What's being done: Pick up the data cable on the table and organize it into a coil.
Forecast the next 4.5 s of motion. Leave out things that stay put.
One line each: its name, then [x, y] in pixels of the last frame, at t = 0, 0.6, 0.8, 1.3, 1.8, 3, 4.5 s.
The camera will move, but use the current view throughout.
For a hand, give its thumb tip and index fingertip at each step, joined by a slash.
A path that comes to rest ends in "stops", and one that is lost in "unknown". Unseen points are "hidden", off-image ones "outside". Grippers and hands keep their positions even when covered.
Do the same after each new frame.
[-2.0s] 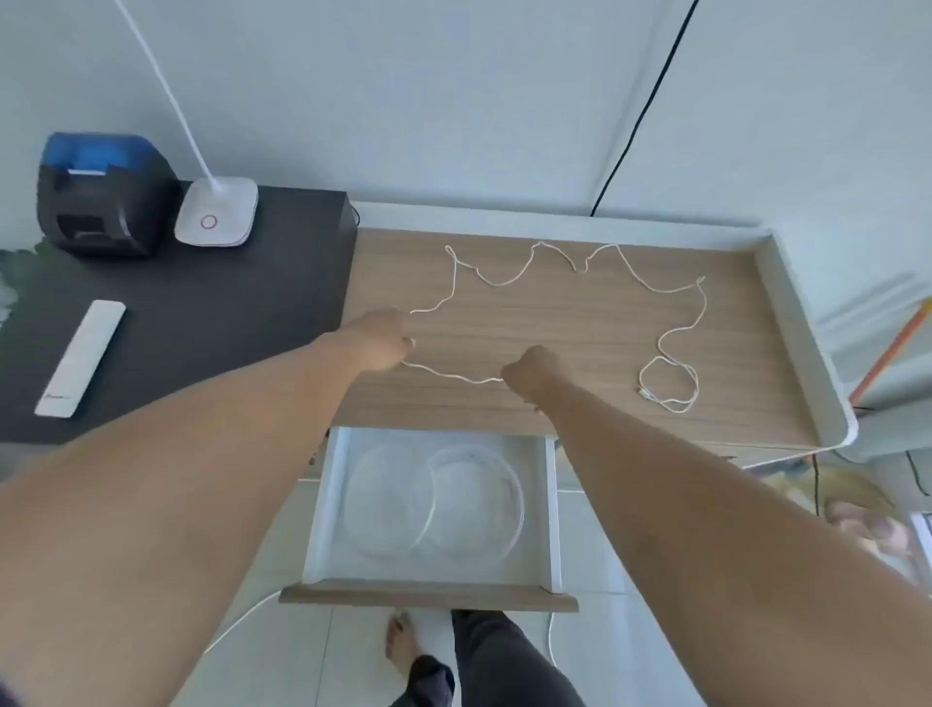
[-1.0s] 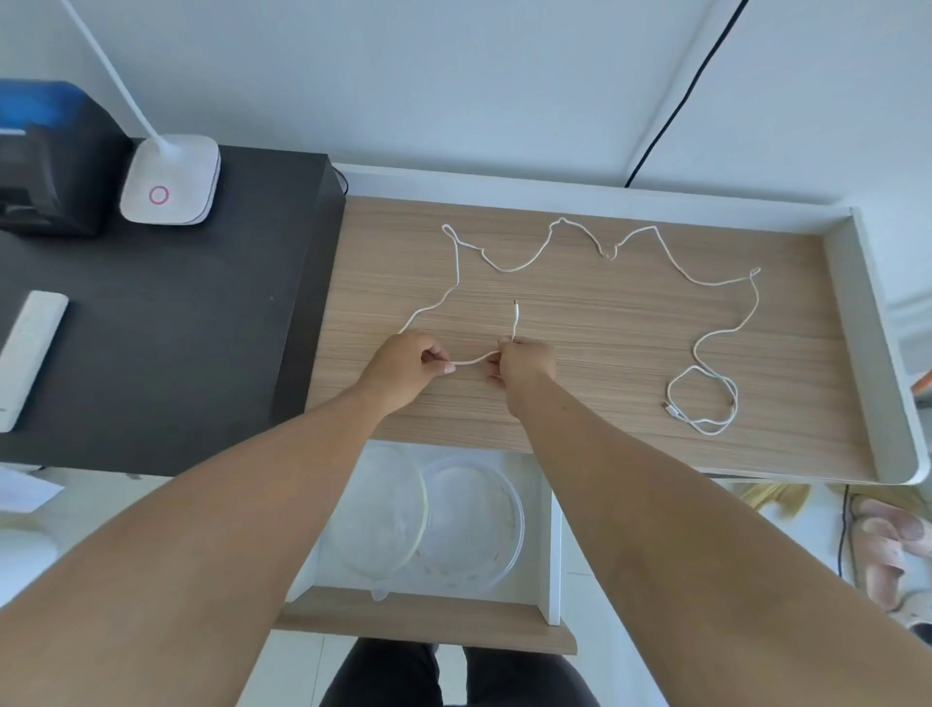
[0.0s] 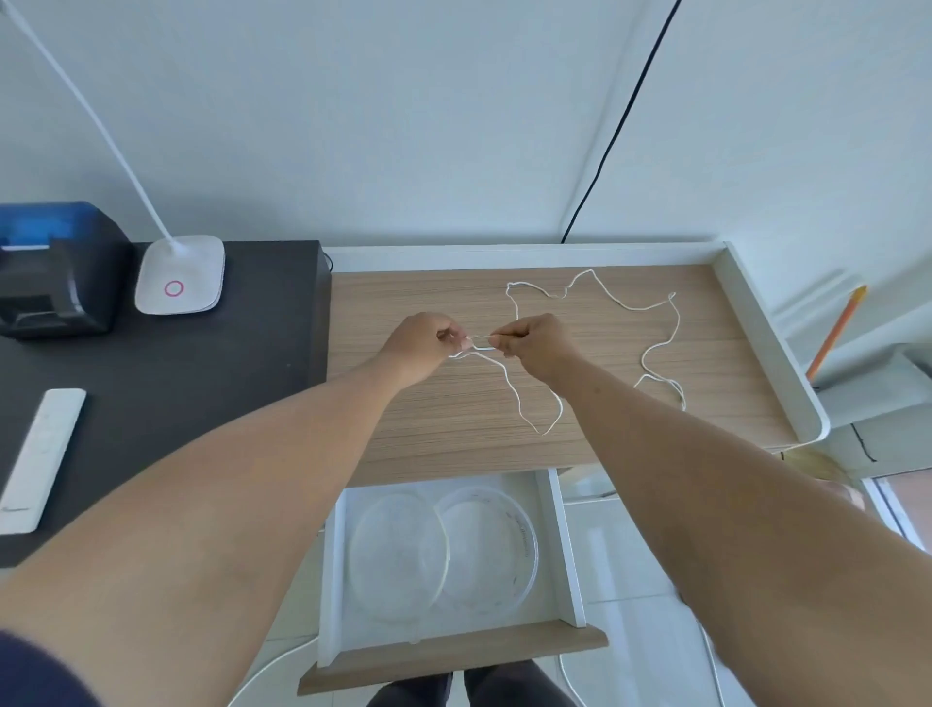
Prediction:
white data cable: [550, 294] [539, 291] [526, 290] [558, 351] [590, 321] [582, 342] [589, 353]
left hand: [469, 342]/[465, 344] [431, 316]/[431, 328] [410, 335]/[424, 327] [433, 266]/[433, 288] [416, 247]/[413, 252] [463, 256]/[478, 279] [402, 200]/[416, 236]
right hand: [490, 340]/[491, 339] [513, 345]/[517, 352] [525, 330]/[529, 340] [547, 290]/[561, 299] [579, 271]/[592, 293] [524, 256]/[521, 271] [518, 297]/[519, 296]

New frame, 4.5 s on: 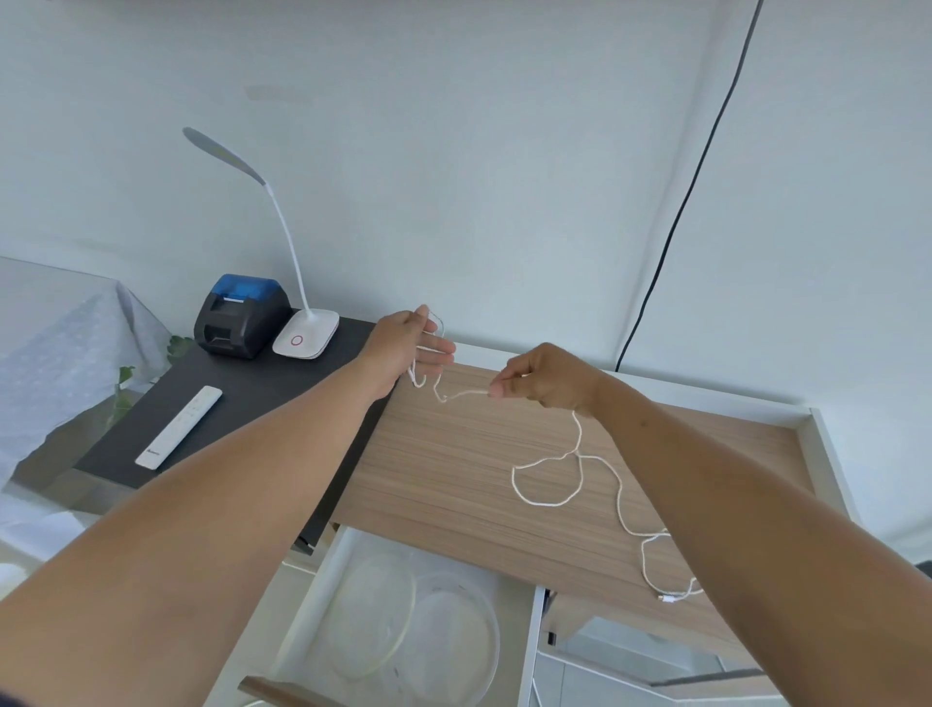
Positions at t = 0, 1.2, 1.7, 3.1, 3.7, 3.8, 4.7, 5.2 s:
white data cable: [546, 459] [510, 375] [479, 370] [469, 332] [457, 353] [448, 369] [427, 346] [451, 369]
left hand: [426, 307]/[433, 333] [383, 298]/[389, 296] [436, 312]/[447, 333] [408, 295]/[417, 308] [449, 328]/[456, 351] [458, 324]/[457, 358] [420, 302]/[424, 311] [461, 340]/[461, 357]
right hand: [488, 392]/[491, 393] [528, 386]/[531, 388] [485, 368]/[487, 371] [535, 364]/[521, 364] [488, 355]/[495, 362] [499, 355]/[509, 360] [494, 388]/[492, 392] [486, 348]/[494, 358]

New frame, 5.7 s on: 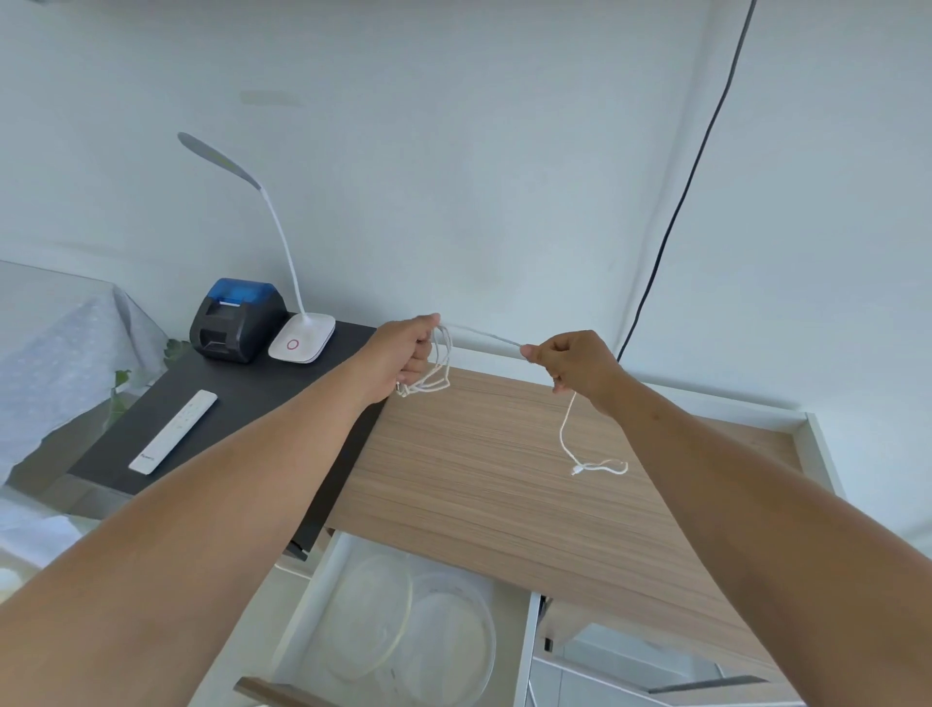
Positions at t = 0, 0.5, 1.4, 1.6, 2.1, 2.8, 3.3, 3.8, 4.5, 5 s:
white data cable: [434, 364] [394, 336] [437, 372] [445, 381] [418, 357] [395, 341] [427, 367] [446, 381] [464, 375] [475, 380]
left hand: [438, 318]/[417, 338] [373, 304]/[373, 313] [444, 337]/[447, 350] [456, 347]/[459, 367] [421, 312]/[403, 336] [391, 295]/[396, 311] [439, 323]/[438, 345] [465, 330]/[456, 369] [467, 329]/[442, 352] [477, 335]/[453, 356]
right hand: [522, 348]/[544, 370] [543, 363]/[542, 373] [470, 366]/[471, 371] [487, 347]/[489, 356] [521, 371]/[520, 382] [508, 379]/[507, 387] [471, 375]/[471, 379] [492, 371]/[490, 378] [477, 353]/[475, 366] [473, 374]/[479, 379]

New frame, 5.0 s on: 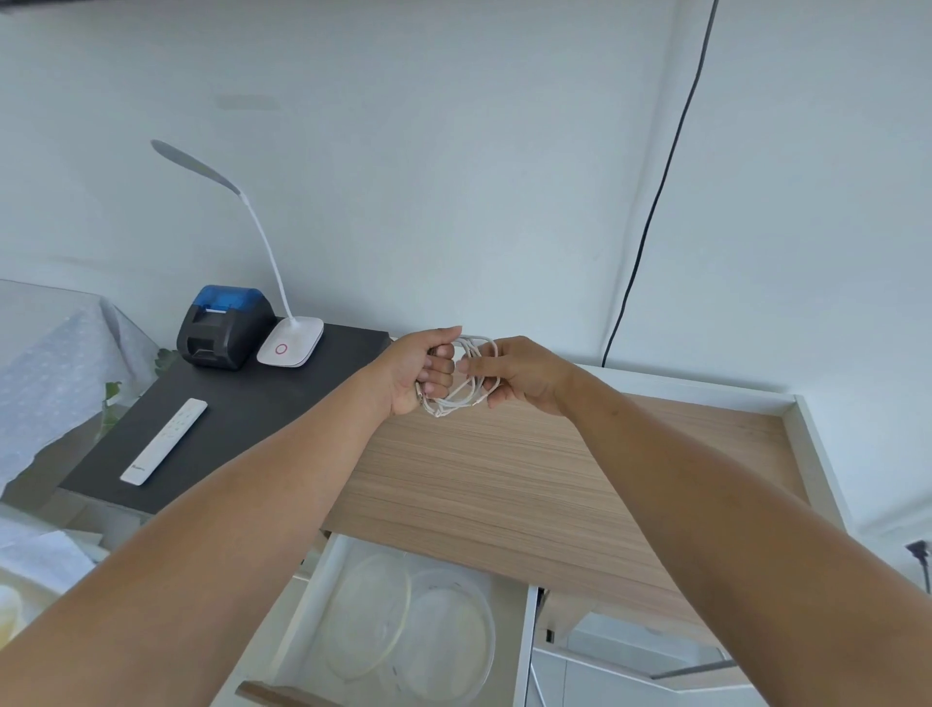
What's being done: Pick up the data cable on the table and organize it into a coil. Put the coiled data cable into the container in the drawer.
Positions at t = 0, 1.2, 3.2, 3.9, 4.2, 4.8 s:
white data cable: [460, 376] [436, 506] [431, 638] [399, 637] stops
round translucent plastic lid: [367, 615] [367, 615] [367, 615] [349, 612] [405, 621] [430, 636]
left hand: [461, 331]/[437, 354] [424, 476]/[434, 491] [409, 660]/[416, 664] [324, 623]/[329, 634] [363, 586]/[351, 582] [391, 626]/[387, 630]
right hand: [458, 370]/[465, 375] [463, 488]/[466, 486] [472, 620]/[466, 626] [388, 608]/[397, 609] [454, 602]/[457, 604] [479, 621]/[498, 604]

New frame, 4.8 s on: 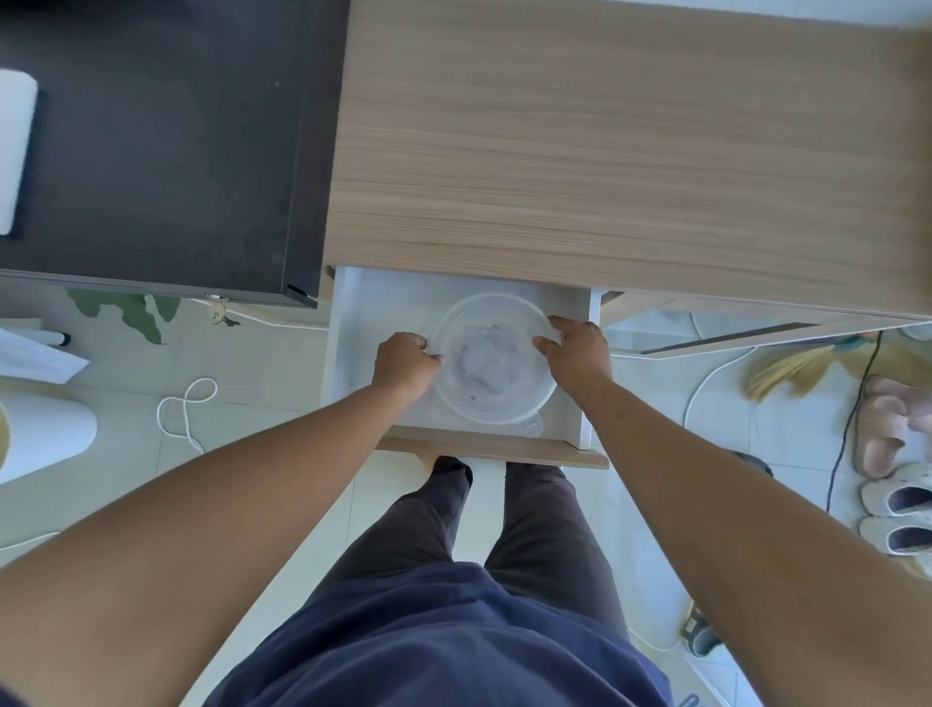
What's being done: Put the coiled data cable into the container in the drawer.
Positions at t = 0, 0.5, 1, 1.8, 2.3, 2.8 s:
round translucent plastic lid: [494, 357] [483, 362] [479, 361] [472, 361] stops
left hand: [441, 355]/[436, 358] [439, 388]/[426, 368] [447, 355]/[428, 340] [483, 350]/[481, 284] [444, 412]/[471, 305] [429, 412]/[460, 326]
right hand: [539, 335]/[553, 316] [532, 337]/[548, 317] [510, 360]/[538, 354] [518, 424]/[525, 332] [517, 417]/[528, 333] [522, 415]/[528, 333]

